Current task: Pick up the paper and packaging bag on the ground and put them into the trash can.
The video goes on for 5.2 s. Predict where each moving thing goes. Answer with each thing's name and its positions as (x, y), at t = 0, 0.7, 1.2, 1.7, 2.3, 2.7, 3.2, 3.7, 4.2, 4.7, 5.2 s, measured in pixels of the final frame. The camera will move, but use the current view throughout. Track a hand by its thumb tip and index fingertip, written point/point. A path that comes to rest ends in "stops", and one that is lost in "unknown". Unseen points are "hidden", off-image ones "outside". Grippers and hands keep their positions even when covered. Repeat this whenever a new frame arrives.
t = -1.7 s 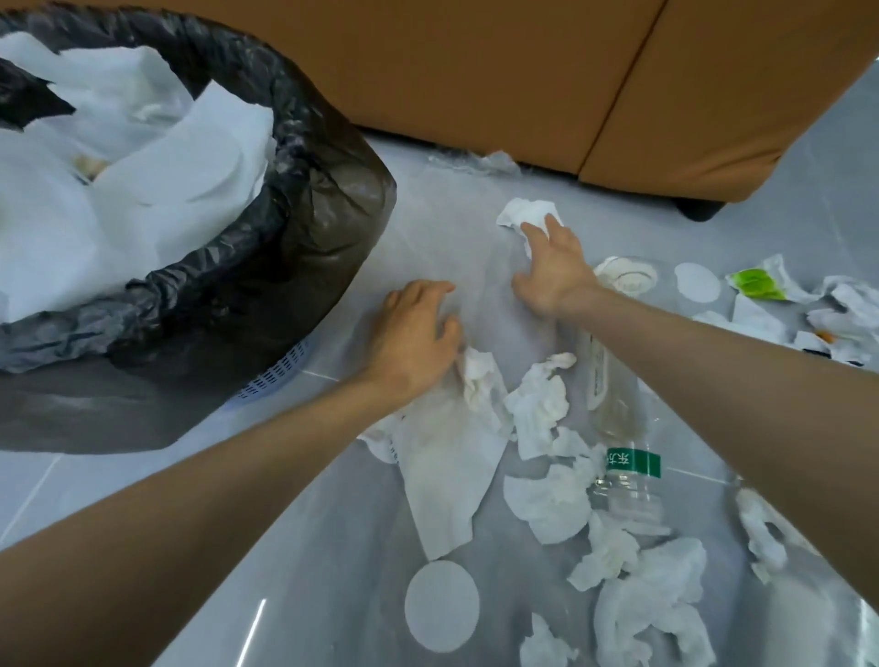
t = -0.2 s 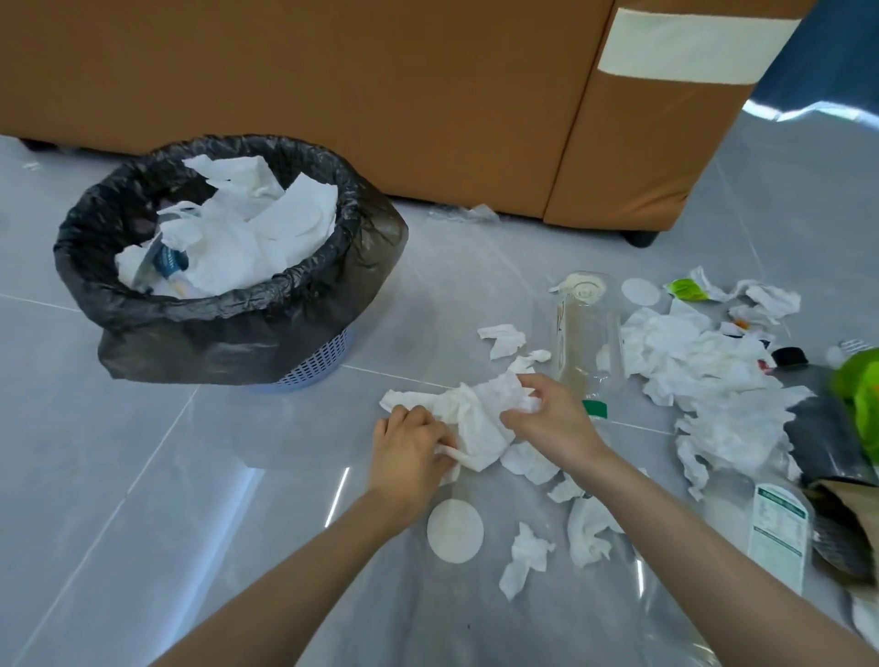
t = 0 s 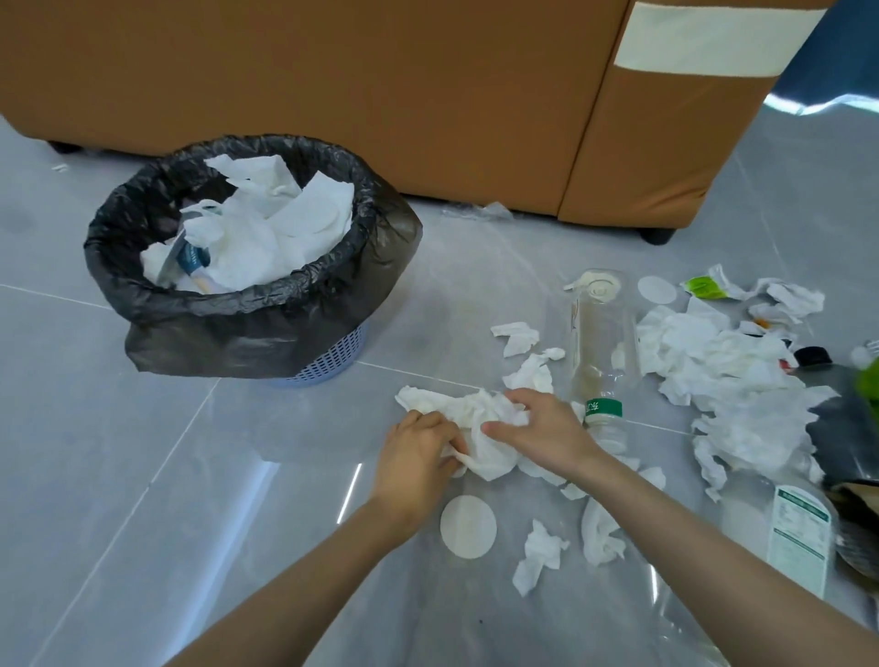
large white tissue: (474, 424) (448, 286) (252, 200) (297, 205) (321, 238) (309, 248) (294, 246) (276, 244) stops
round printed seal with tissue scrap: (423, 438) (423, 438) (423, 438) (423, 438) (423, 438) (423, 438) (423, 438) (423, 438) (425, 436) (419, 443) (427, 370)
crumpled white tissue: (544, 470) (544, 470) (544, 470) (544, 470) (544, 470) (544, 470) (544, 470) (544, 470) (538, 474) (530, 441) (523, 371)
left hand: (458, 452)/(465, 443) (395, 307)/(402, 296) (154, 180)/(176, 134) (252, 159)/(263, 134) (293, 248)/(297, 255) (310, 259)/(290, 250) (311, 200)/(320, 157) (477, 350)/(492, 294) (443, 455)/(436, 394) (437, 468)/(422, 425) (435, 358)/(425, 355)
right hand: (483, 420)/(497, 389) (470, 304)/(496, 307) (276, 192)/(278, 195) (327, 189)/(313, 157) (358, 206)/(334, 199) (364, 215)/(337, 219) (421, 242)/(391, 213) (577, 382)/(562, 352) (550, 475)/(530, 447) (534, 436)/(522, 433) (516, 343)/(514, 324)

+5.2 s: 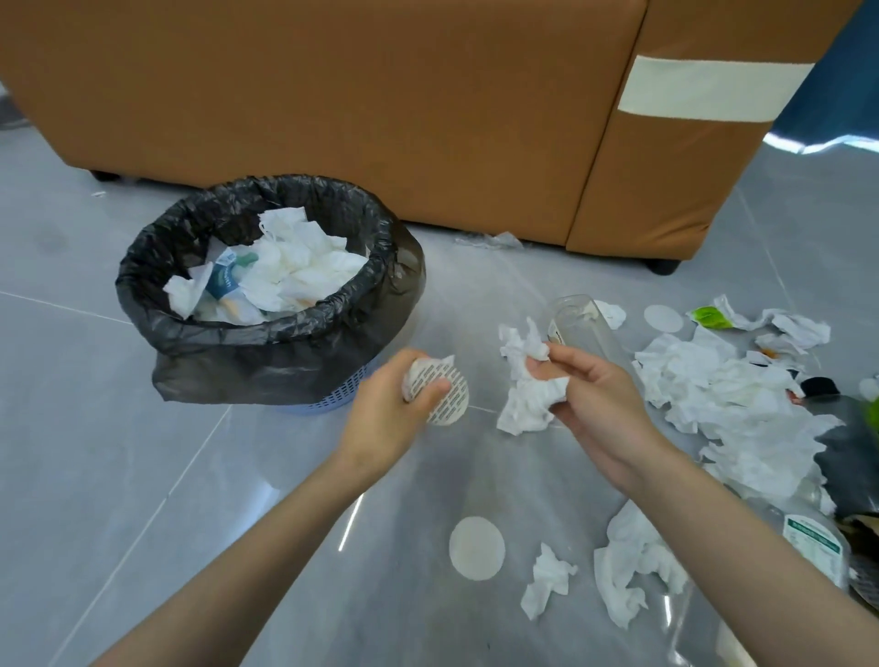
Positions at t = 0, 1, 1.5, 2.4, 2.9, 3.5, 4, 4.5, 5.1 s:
round printed seal with tissue scrap: (437, 389) (283, 233) (283, 233) (283, 233) (283, 233) (283, 233) hidden hidden hidden
crumpled white tissue: (530, 392) (337, 219) (337, 219) (337, 219) (337, 219) (337, 219) hidden hidden hidden
crumpled white tissue: (530, 409) (530, 409) (530, 409) (586, 404) (595, 404) (477, 268) (304, 212) hidden hidden
small white tissue scrap: (520, 358) (520, 358) (520, 358) (526, 356) (518, 415) (419, 250) hidden hidden hidden
left hand: (445, 378)/(436, 374) (284, 217)/(256, 156) (469, 311)/(486, 271) (539, 404)/(538, 346) (526, 421)/(525, 413) (442, 230)/(446, 236) (231, 185)/(237, 178) (424, 239)/(445, 195) (564, 593)/(552, 504)
right hand: (523, 364)/(522, 346) (414, 215)/(391, 180) (531, 376)/(520, 353) (574, 410)/(568, 403) (579, 409)/(574, 397) (467, 272)/(474, 246) (298, 233)/(298, 163) (494, 307)/(479, 285) (619, 592)/(603, 523)

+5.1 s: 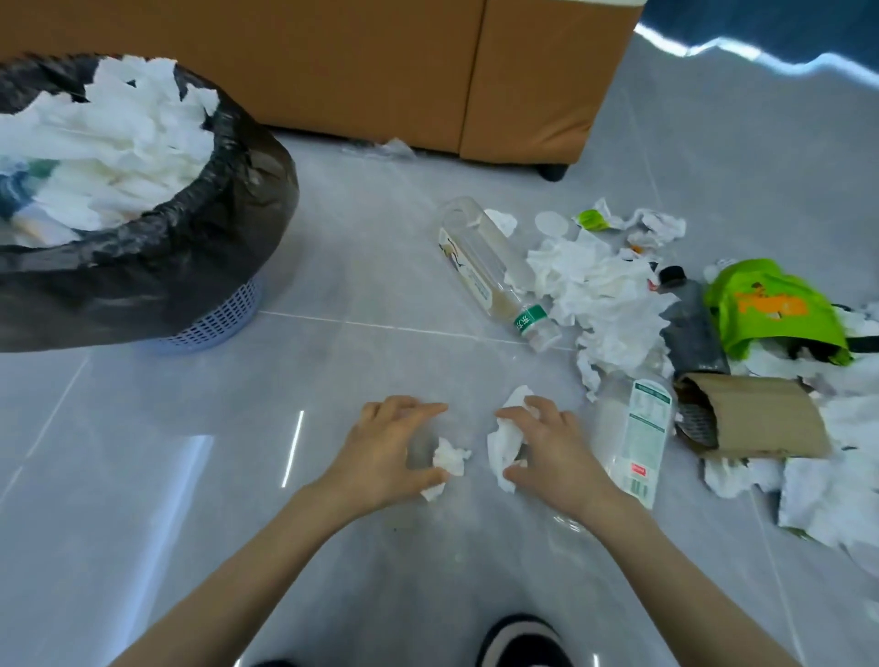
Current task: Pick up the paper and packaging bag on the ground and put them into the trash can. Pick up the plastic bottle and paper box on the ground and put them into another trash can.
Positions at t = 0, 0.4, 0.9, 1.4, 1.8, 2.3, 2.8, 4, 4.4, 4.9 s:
round white seal disc: hidden hidden hidden (371, 409) (219, 221) hidden hidden hidden hidden hidden
small twisted white tissue: (448, 462) (427, 461) (401, 447) (394, 407) (248, 210) outside hidden hidden hidden hidden
long crumpled white tissue: (510, 437) (488, 443) (511, 461) (484, 466) (316, 223) (40, 25) hidden hidden hidden hidden
clear bottle with green neck band: (492, 270) (492, 270) (492, 270) (492, 270) (492, 270) (492, 270) (492, 270) (573, 250) (819, 164) outside
left hand: (455, 474)/(447, 403) (431, 466)/(441, 445) (379, 439)/(403, 455) (378, 405)/(396, 377) (240, 205)/(243, 159) outside outside (589, 177)/(622, 143) (844, 103)/outside outside
right hand: (507, 466)/(495, 413) (499, 440)/(486, 426) (517, 445)/(507, 430) (483, 465)/(480, 458) (310, 240)/(317, 229) (74, 63)/(40, 1) (394, 78)/(378, 47) (616, 265)/(618, 273) outside outside

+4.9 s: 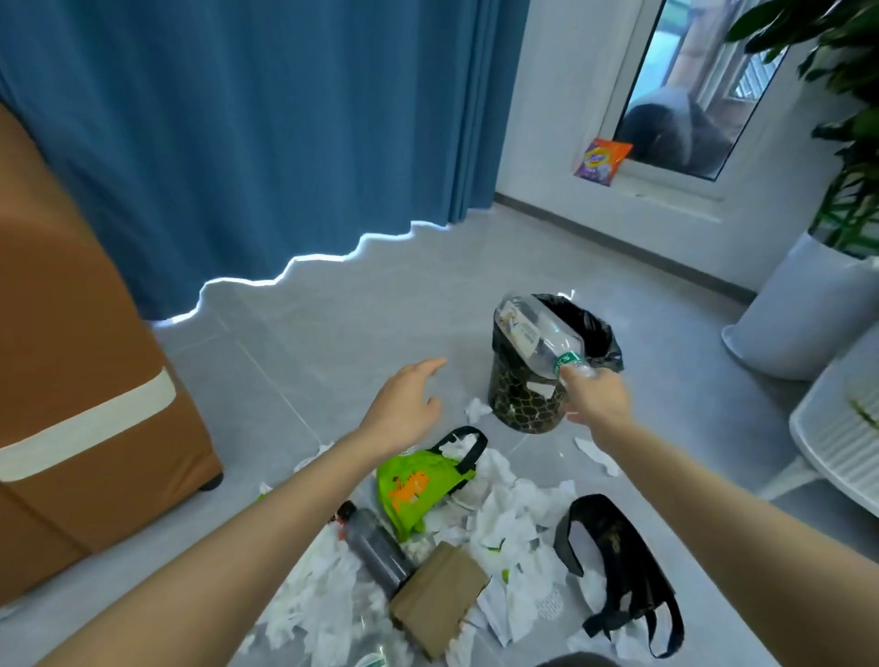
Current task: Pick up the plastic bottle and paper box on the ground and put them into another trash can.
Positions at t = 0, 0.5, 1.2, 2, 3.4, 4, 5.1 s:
brown cardboard box: (438, 598) (438, 598) (438, 598) (430, 556) (566, 329) hidden hidden
clear bottle with white and green label: (371, 655) (371, 655) (371, 655) (371, 655) (371, 655) (371, 655) outside
left hand: (434, 395)/(444, 355) (475, 352)/(479, 322) (417, 480)/(425, 453) (389, 583)/(383, 542) (492, 360)/(485, 338) (382, 528)/(386, 504) outside/(330, 635)
right hand: (561, 366)/(565, 386) (571, 342)/(581, 339) (485, 514)/(471, 510) (448, 525)/(459, 530) (557, 368)/(556, 351) (455, 527)/(445, 521) (428, 630)/(419, 619)

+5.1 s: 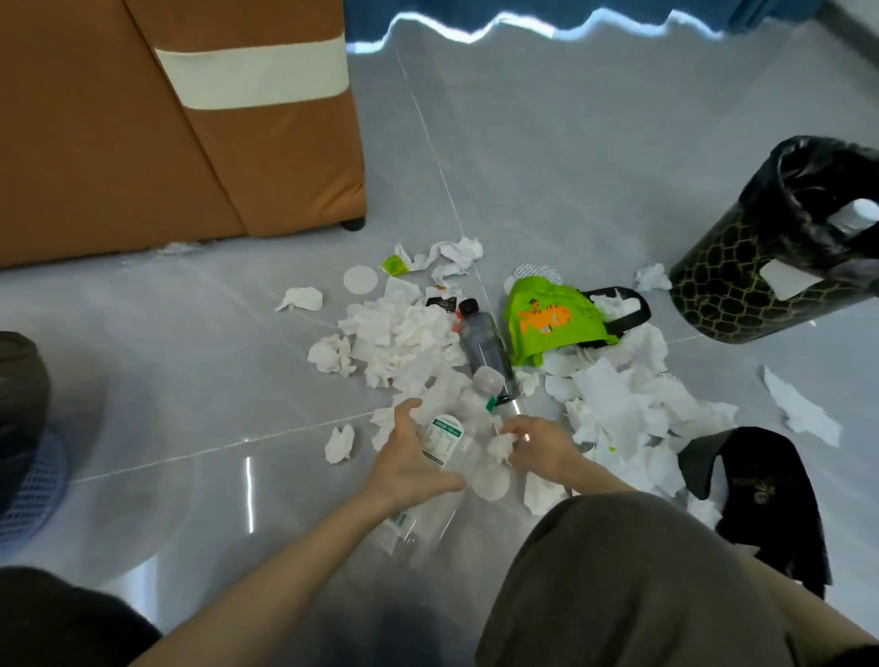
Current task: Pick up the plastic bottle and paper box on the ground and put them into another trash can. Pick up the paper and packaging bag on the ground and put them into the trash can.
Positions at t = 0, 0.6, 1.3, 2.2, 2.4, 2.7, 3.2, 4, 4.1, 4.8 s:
clear bottle with white and green label: (439, 461) (736, 184) outside outside outside outside hidden hidden hidden hidden
white and green wrapper with tissue: hidden hidden hidden (585, 471) (576, 468) (548, 421) (207, 218) outside outside (35, 209)
blue trash can with black liner: (27, 440) (27, 440) (27, 440) (27, 440) (27, 440) (27, 440) (27, 440) outside outside (280, 358)
left hand: (463, 477)/(424, 399) (684, 249)/(653, 143) (775, 163)/(800, 89) (530, 351)/(545, 315) (504, 365)/(519, 331) (455, 367)/(478, 332) (119, 285)/(111, 219) outside outside (159, 422)/(206, 390)
right hand: (511, 448)/(504, 435) (773, 154)/(774, 167) outside (570, 468)/(591, 409) (570, 471)/(569, 438) (539, 407)/(546, 395) (240, 201)/(247, 181) (22, 228)/(61, 215) (24, 220)/(55, 205) (114, 191)/(130, 166)

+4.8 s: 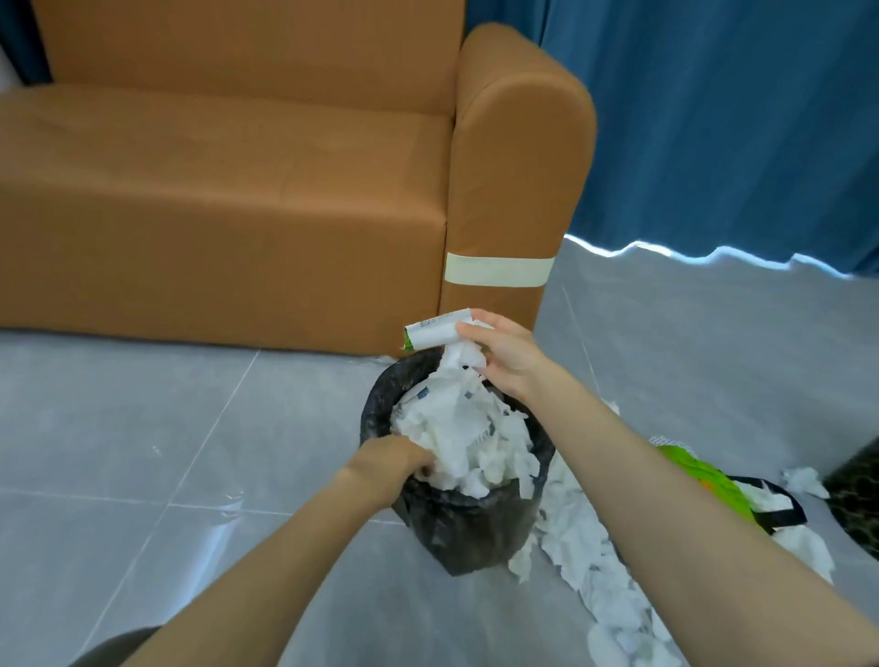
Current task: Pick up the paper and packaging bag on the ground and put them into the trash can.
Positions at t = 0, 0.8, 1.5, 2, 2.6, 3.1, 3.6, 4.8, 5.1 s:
white and green wrapper with tissue: (444, 331) (423, 365) (423, 365) (423, 365) (423, 365) (423, 365) (423, 365) hidden hidden
blue trash can with black liner: (460, 457) (405, 401) stops
small white tissue wad: (479, 552) (479, 552) (479, 552) (485, 548) (465, 596) (454, 372) hidden hidden hidden
small crumpled white tissue: (522, 560) (522, 560) (522, 560) (525, 564) (518, 575) (511, 358) (427, 360) hidden hidden
elongated white tissue: hidden hidden (573, 541) (573, 541) (533, 624) (524, 600) stops
left hand: (409, 471)/(433, 460) (461, 472)/(463, 421) (471, 484)/(510, 444) (481, 566)/(491, 534) (461, 597)/(460, 571) (456, 378)/(454, 362) (376, 382)/(373, 346) (555, 442)/(560, 418) (553, 489)/(558, 466)
right hand: (455, 327)/(459, 316) (527, 395)/(511, 388) (541, 503)/(533, 485) (520, 586)/(517, 534) (521, 584)/(519, 570) (520, 354)/(540, 349) (448, 364)/(437, 336) (629, 514)/(615, 502) (602, 578)/(594, 544)

